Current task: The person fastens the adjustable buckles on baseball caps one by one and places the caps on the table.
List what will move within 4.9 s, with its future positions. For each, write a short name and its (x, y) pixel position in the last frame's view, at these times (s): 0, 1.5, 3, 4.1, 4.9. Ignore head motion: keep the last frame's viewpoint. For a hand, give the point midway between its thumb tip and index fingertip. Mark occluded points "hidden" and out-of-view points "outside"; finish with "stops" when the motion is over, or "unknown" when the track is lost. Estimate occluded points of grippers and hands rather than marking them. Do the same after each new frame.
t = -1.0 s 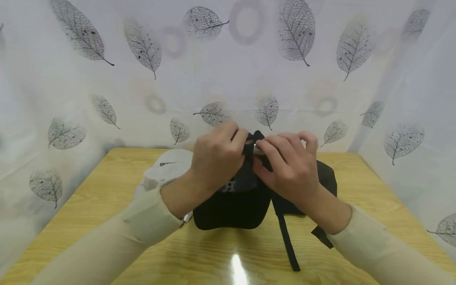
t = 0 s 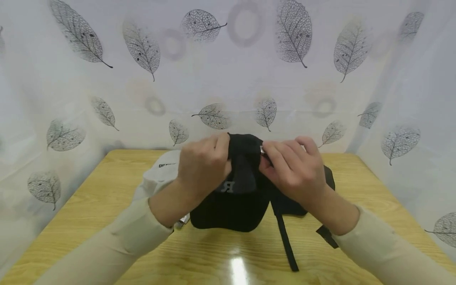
black baseball cap with white R: (234, 185) (243, 193) (239, 161) (228, 177) (224, 153)
left hand: (219, 149) (227, 151) (230, 154) (225, 156) (206, 133)
right hand: (266, 146) (266, 150) (253, 154) (246, 198) (255, 188)

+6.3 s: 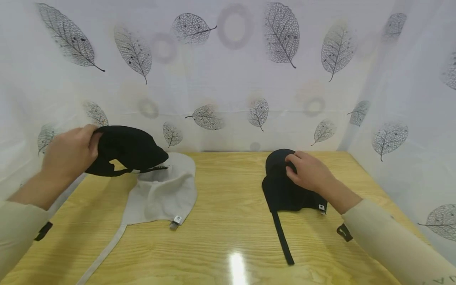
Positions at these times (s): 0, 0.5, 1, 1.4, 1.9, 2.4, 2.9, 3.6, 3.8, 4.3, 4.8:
black baseball cap with white R: (126, 149) (130, 166) (142, 173) (162, 177) (177, 177) (145, 181) (147, 181) (147, 178) (140, 176) (130, 173) (129, 176)
light gray baseball cap: (163, 191) (163, 191) (172, 190) (194, 192) (212, 192) stops
left hand: (96, 135) (103, 157) (116, 183) (141, 188) (151, 182) (116, 187) (117, 195) (132, 184) (125, 184) (143, 187) (164, 207)
right hand: (287, 166) (286, 167) (286, 168) (286, 168) (290, 167) (296, 168) (296, 171) (296, 170) (296, 170) (292, 169) (269, 183)

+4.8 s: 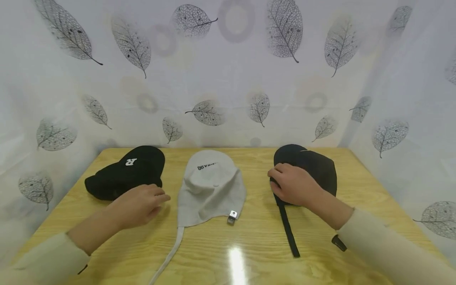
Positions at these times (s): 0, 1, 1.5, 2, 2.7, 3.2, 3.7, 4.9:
left hand: (164, 203) (183, 243) (201, 234) (205, 234) (206, 232) (209, 226) (210, 225) (205, 206)
right hand: (270, 180) (233, 222) (229, 216) (230, 216) (231, 211) (233, 211) (232, 211) (233, 201)

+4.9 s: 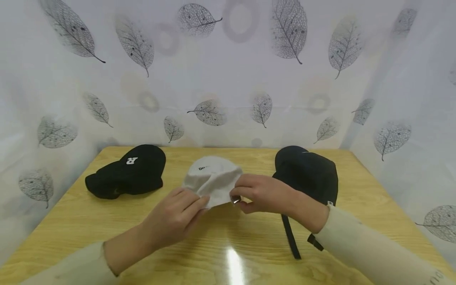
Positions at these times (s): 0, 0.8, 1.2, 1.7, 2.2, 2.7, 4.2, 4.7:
left hand: (208, 207) (211, 208) (212, 208) (211, 209) (214, 210) (217, 211) (221, 208) (225, 206)

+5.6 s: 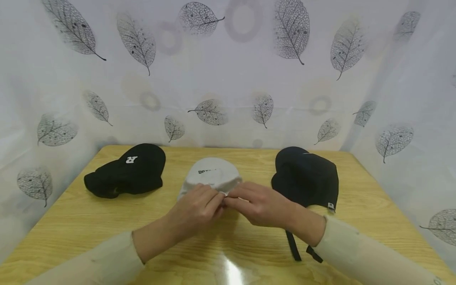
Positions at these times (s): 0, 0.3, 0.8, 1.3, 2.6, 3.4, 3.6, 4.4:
right hand: (225, 205) (224, 205) (227, 200) (229, 196) (236, 201) (231, 202) (233, 202) (236, 201)

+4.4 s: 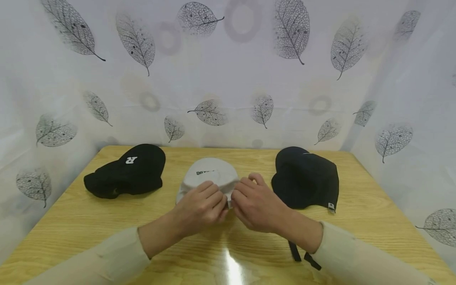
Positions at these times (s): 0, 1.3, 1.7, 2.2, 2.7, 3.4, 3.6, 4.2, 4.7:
light gray baseball cap: (210, 179) (212, 180) (212, 180) (212, 181) (213, 178) (220, 163) (220, 158) (220, 153) (220, 154)
left hand: (224, 203) (222, 202) (222, 204) (229, 206) (228, 200) (210, 167) (209, 158) (208, 159) (203, 153)
right hand: (235, 202) (238, 197) (238, 198) (234, 206) (233, 199) (240, 189) (240, 185) (245, 170) (246, 171)

